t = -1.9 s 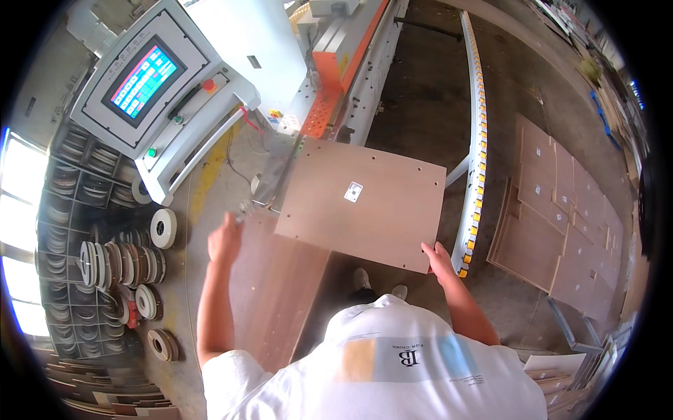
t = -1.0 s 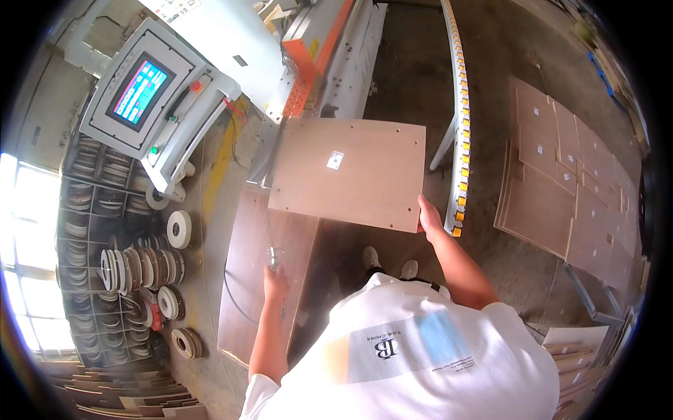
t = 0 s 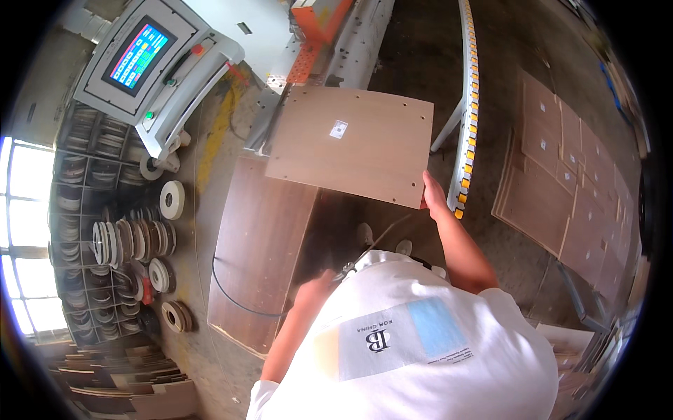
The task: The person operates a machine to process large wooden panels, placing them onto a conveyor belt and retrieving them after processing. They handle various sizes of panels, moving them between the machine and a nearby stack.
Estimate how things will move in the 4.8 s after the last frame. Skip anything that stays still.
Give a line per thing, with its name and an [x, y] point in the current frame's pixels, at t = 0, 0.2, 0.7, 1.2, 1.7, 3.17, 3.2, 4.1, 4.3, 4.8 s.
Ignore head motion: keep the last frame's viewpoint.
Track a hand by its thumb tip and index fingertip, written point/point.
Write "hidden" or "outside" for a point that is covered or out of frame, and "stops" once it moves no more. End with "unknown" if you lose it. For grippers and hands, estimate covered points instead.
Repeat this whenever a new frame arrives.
large rectangular wooden panel: [352, 142] [342, 144] [335, 142] [339, 134] [338, 133] [308, 62] [313, 59] outside stops
air blow gun with long nozzle: [344, 273] [323, 274] [278, 231] [323, 256] [258, 224] [308, 208] [309, 205] [335, 206] [343, 209] [366, 221]
left hand: [340, 287]/[331, 277] [319, 288]/[310, 279] [286, 235]/[287, 242] [318, 267]/[316, 260] [264, 231]/[259, 234] [308, 218]/[309, 221] [310, 215]/[311, 218] [324, 220]/[323, 217] [331, 221]/[327, 219] [362, 233]/[353, 230]
right hand: [426, 173]/[420, 176] [419, 173]/[414, 178] [421, 169]/[420, 173] [422, 169]/[419, 175] [420, 178]/[419, 184] [405, 146]/[397, 149] [405, 142]/[398, 146] [446, 103]/[440, 105] [478, 124]/[468, 126] [497, 215]/[490, 215]

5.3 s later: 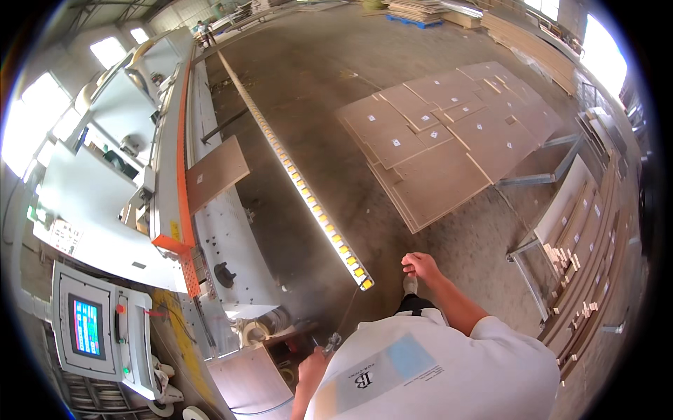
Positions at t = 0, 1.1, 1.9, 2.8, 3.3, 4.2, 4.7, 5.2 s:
air blow gun with long nozzle: [332, 343] [432, 218] [430, 208] [391, 277] [267, 336] [158, 322] stops
left hand: [333, 353]/[321, 354] [411, 250]/[402, 245] [415, 235]/[408, 234] [379, 307]/[374, 309] [267, 352]/[264, 346] [169, 322]/[169, 324] [309, 267]/[309, 264] [393, 242]/[393, 241]
right hand: [409, 255]/[404, 260] [451, 267]/[451, 272] [458, 270]/[457, 274] [430, 219]/[430, 227] [405, 237]/[408, 244] [432, 275]/[432, 277] [437, 270]/[437, 275] [467, 245]/[466, 249]

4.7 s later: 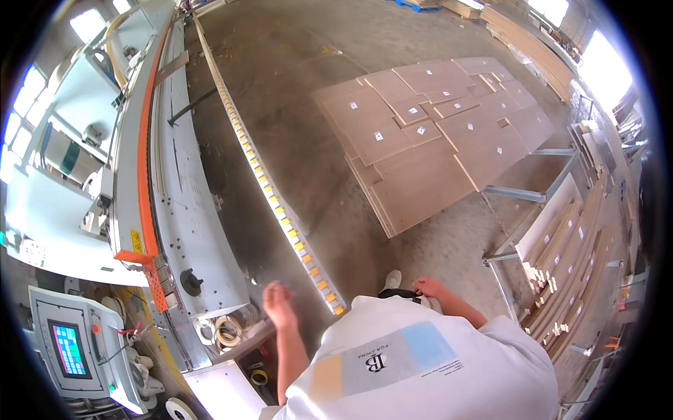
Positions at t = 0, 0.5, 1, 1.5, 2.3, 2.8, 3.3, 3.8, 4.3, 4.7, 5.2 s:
small square wooden panel: [379, 138] [379, 138] [379, 138] [378, 139] [387, 118] [400, 138] [387, 158] [328, 193] [269, 236] [269, 232] [278, 223]
left hand: [278, 287]/[278, 283] [370, 262]/[370, 258] [366, 195]/[368, 199] [362, 176]/[361, 180] [377, 158]/[370, 162] [383, 162]/[368, 148] [359, 209]/[340, 220] [311, 247]/[302, 261] [266, 270]/[272, 275] [273, 264]/[275, 270] [277, 254]/[274, 260]
right hand: [413, 285]/[413, 288] [447, 259]/[446, 263] [448, 281]/[448, 280] [440, 252]/[437, 258] [416, 152]/[416, 142] [403, 160]/[402, 148] [392, 145]/[386, 118] [366, 166]/[364, 150] [393, 228]/[394, 227] [405, 237]/[404, 240] [386, 232]/[387, 232]

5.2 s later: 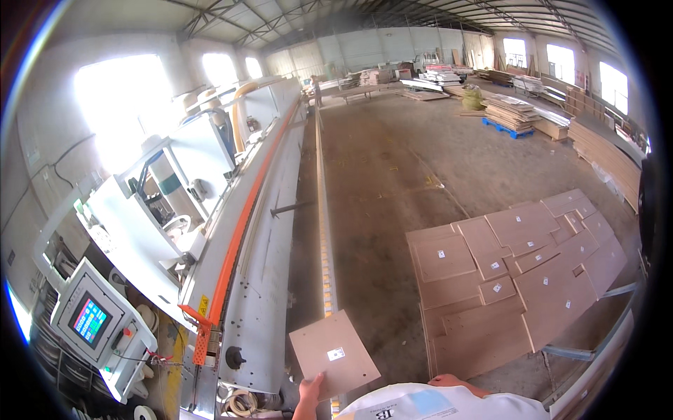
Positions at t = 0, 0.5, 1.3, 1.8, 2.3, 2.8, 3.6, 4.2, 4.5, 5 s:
small square wooden panel: [333, 354] [335, 355] [338, 354] [320, 362] [241, 373] [236, 355] [262, 205] stops
left hand: [322, 374]/[318, 376] [323, 380]/[322, 380] [323, 381]/[323, 380] [305, 388]/[306, 387] [243, 392]/[246, 391] [237, 371]/[241, 372] [310, 346]/[309, 347] [323, 360]/[302, 352] [316, 362]/[297, 354] [317, 363]/[296, 355]
right hand: [428, 385]/[430, 384] [443, 382]/[440, 385] [427, 348]/[428, 336] [427, 364]/[429, 355] [440, 376]/[442, 368] [438, 385]/[441, 378] [453, 409]/[453, 411] [460, 354]/[459, 361] [484, 315]/[484, 319] [478, 309]/[477, 313]

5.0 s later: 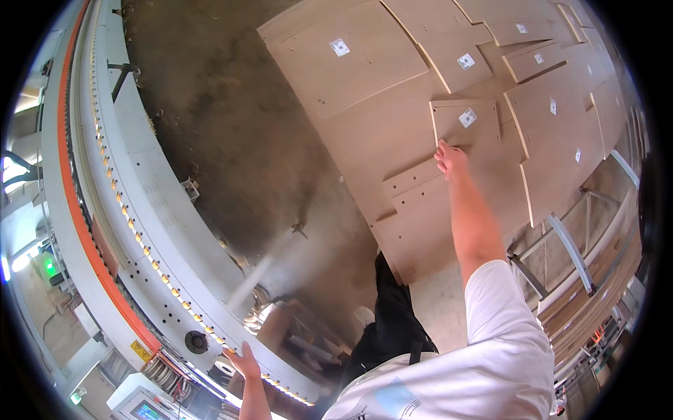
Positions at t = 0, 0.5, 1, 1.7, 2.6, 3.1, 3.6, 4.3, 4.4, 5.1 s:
small narrow grooved wooden panel: [466, 122] [444, 150] [260, 392] [196, 408] [186, 363] [169, 327] [44, 250] stops
left hand: [244, 344]/[223, 344] [249, 339]/[228, 340] [281, 341]/[259, 323] [245, 372]/[247, 363] [199, 350]/[203, 345] [178, 326]/[182, 320] [183, 273]/[175, 271] [182, 285]/[170, 288] stops
right hand: [442, 141]/[441, 146] [432, 169]/[438, 174] [349, 335]/[343, 315] [204, 362]/[184, 353] [360, 303]/[362, 286] [362, 299]/[367, 286] [363, 243]/[368, 243] [348, 110]/[355, 126] [349, 114]/[356, 131] [352, 121]/[363, 140]

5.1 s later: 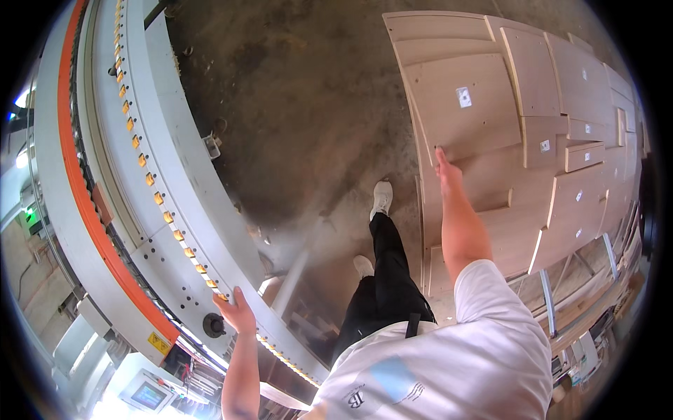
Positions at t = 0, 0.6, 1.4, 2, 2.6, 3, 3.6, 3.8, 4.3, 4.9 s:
medium square wooden panel: [463, 104] [442, 158] [373, 386] [269, 360] [236, 354] [227, 346] [203, 312] [182, 298] stops
left hand: [235, 290]/[215, 290] [238, 286]/[218, 285] [332, 348]/[293, 342] [284, 370]/[285, 360] [262, 362]/[265, 353] [247, 357]/[251, 346] [226, 333]/[231, 321] [246, 327]/[252, 317] [251, 292]/[235, 289] [248, 305]/[231, 303]
right hand: [437, 151]/[441, 171] [447, 223]/[450, 223] [443, 381]/[458, 377] [278, 371]/[268, 362] [344, 309]/[345, 294] [405, 302]/[409, 292] [411, 299]/[413, 293] [414, 291]/[415, 286] [426, 242]/[424, 238] [438, 185]/[431, 186]

